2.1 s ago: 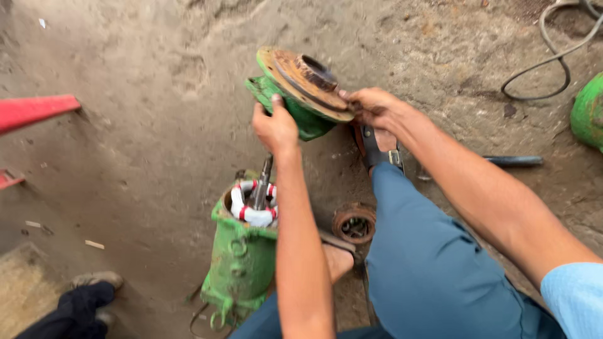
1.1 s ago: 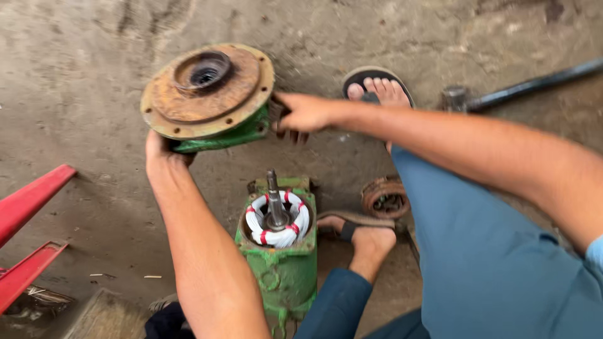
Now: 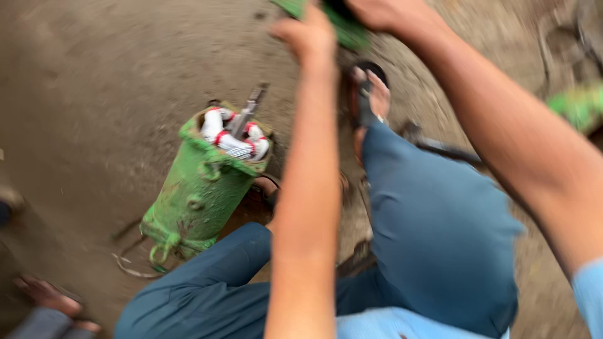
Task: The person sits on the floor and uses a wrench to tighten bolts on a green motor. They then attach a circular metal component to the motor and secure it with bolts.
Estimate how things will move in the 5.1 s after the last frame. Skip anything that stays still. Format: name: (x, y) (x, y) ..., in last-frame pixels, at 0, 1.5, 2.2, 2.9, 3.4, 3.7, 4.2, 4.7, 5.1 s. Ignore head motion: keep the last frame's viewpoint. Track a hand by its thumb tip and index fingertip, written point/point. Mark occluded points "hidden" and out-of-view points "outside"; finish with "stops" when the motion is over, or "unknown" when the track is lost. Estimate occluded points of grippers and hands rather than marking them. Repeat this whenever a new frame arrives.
green motor body: (203, 188) (203, 188) (203, 188) (203, 188) (209, 191) (208, 189) (214, 185) (215, 180) (207, 174)
green circular flanged end cover: (334, 19) (322, 46) (309, 58) (297, 72) (304, 78) (293, 83) (285, 98) (287, 94) (285, 88)
left hand: outside/(281, 16) (350, 63)/(320, 62) (337, 55)/(302, 82) (320, 66)/(275, 97) (189, 141)/(188, 138) (200, 130)/(208, 134) (208, 125)/(212, 126) (210, 120)/(214, 121) (208, 115)/(211, 116)

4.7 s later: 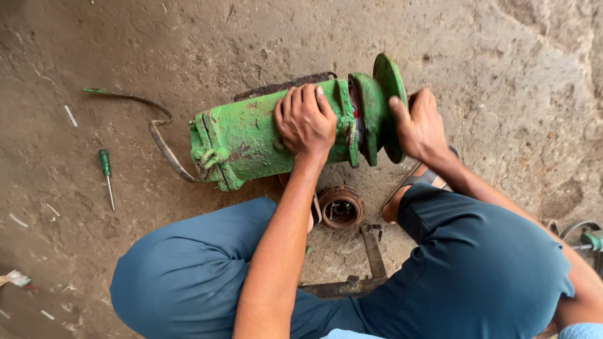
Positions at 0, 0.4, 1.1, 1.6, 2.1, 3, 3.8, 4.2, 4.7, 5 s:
green motor body: (269, 135) (268, 126) (276, 128) (284, 119) (289, 124) (269, 143) (265, 127) (274, 133) (276, 159) (274, 155)
green circular flanged end cover: (379, 110) (392, 109) (393, 116) (413, 90) (423, 89) (414, 154) (390, 120) (416, 145) (416, 174) (409, 176)
left hand: (316, 87)/(312, 88) (319, 81)/(315, 83) (331, 81)/(324, 86) (334, 78)/(327, 82) (333, 79)/(326, 85) (363, 80)/(326, 75) (359, 77)/(345, 40) (358, 78)/(349, 56) (355, 82)/(347, 67) (353, 82)/(347, 70)
right hand: (392, 96)/(412, 101) (393, 85)/(414, 95) (400, 93)/(417, 101) (397, 92)/(415, 99) (393, 96)/(412, 97) (396, 73)/(407, 89) (391, 80)/(401, 92) (387, 81)/(399, 92) (427, 106)/(419, 114) (409, 149)/(405, 152)

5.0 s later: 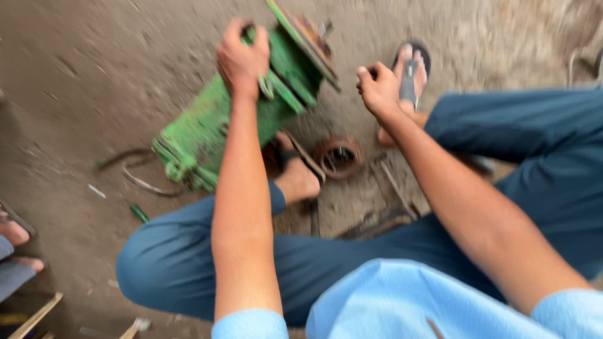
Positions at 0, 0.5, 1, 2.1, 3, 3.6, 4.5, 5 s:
green motor body: (217, 127) (218, 121) (224, 124) (220, 127) (157, 140) stops
green circular flanged end cover: (300, 57) (306, 55) (304, 44) (299, 60) (224, 68) stops
long metal bolt: hidden hidden hidden (331, 157) (288, 224) (270, 199) (273, 193) (263, 222)
left hand: (259, 28)/(251, 21) (261, 18)/(251, 18) (263, 20)/(253, 13) (229, 25)/(238, 40) (276, 240)/(278, 226) (263, 226)/(262, 214) (273, 208)/(273, 195) (257, 245)/(257, 236)
right hand: (359, 69)/(361, 75) (347, 161)/(343, 144) (349, 157)/(337, 143) (333, 155)/(327, 149) (287, 223)/(302, 214) (272, 187)/(265, 174) (273, 189)/(265, 181) (267, 205)/(267, 195)

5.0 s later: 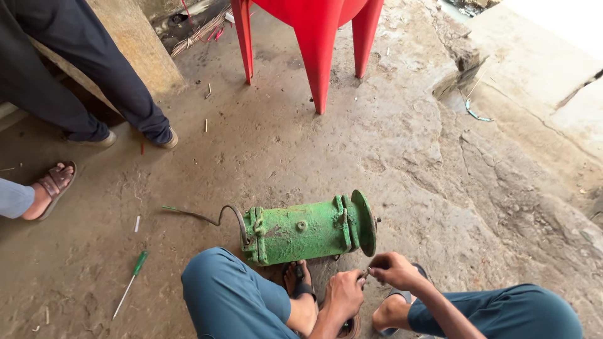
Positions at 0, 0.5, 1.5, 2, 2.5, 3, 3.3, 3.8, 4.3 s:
long metal bolt: (366, 275) (393, 245) (399, 226) (399, 219) (400, 218) (398, 216) (399, 217) stops
left hand: (364, 277)/(363, 275) (373, 269)/(368, 261) (396, 232)/(396, 229) (388, 237)/(388, 235) (379, 238)/(378, 237) (377, 239)/(375, 239) (380, 238)/(378, 236) (396, 223)/(399, 228) (401, 220)/(401, 221)
right hand: (371, 270)/(369, 268) (393, 255)/(388, 248) (406, 229)/(402, 231) (408, 219)/(403, 224) (408, 220)/(410, 220) (406, 217)/(405, 222) (409, 218)/(408, 222) (410, 220)/(409, 224) (415, 219)/(416, 223)

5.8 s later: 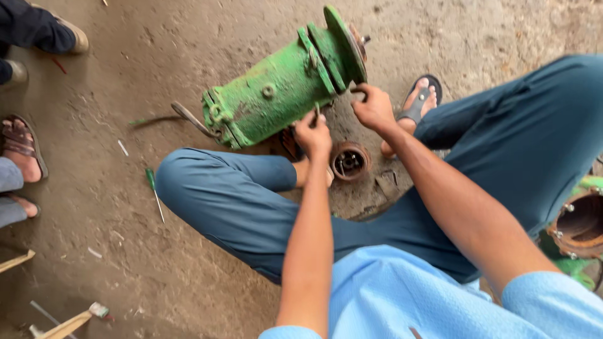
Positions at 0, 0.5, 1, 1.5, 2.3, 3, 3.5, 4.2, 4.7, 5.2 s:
long metal bolt: (318, 111) (317, 115) (319, 110) (323, 109) (325, 106) stops
left hand: (322, 116)/(314, 111) (316, 116)/(315, 110) (319, 114)/(314, 107) (318, 114)/(314, 108) (325, 115)/(321, 104) (326, 114)/(326, 107) (324, 108)/(321, 103) (322, 100)/(327, 107) (322, 102)/(324, 105) (323, 104)/(322, 102)
right hand: (354, 105)/(354, 94) (346, 108)/(348, 97) (345, 107)/(347, 97) (347, 103)/(347, 95) (348, 102)/(348, 94) (358, 100)/(354, 91) (355, 94)/(356, 94) (351, 89)/(349, 90) (347, 93)/(347, 94) (350, 88)/(348, 97)

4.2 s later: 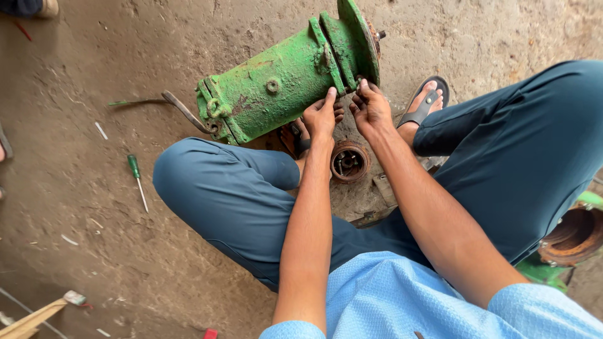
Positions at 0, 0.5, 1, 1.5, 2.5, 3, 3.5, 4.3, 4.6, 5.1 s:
long metal bolt: (341, 95) (339, 96) (337, 95) (333, 95) (329, 101) (325, 100) (321, 99) (325, 101) stops
left hand: (332, 91)/(336, 99) (332, 93)/(333, 96) (332, 95)/(331, 93) (330, 96)/(324, 90) (324, 102)/(319, 95) (321, 102)/(317, 95) (320, 100)/(314, 93) (323, 100)/(319, 95) (322, 102)/(318, 96) (319, 96)/(318, 98)
right hand: (363, 81)/(361, 81) (359, 85)/(358, 86) (362, 80)/(360, 88) (356, 80)/(353, 85) (347, 80)/(345, 85) (357, 81)/(351, 92) (348, 82)/(343, 84) (350, 81)/(344, 86) (350, 80)/(343, 88) (345, 80)/(342, 84)

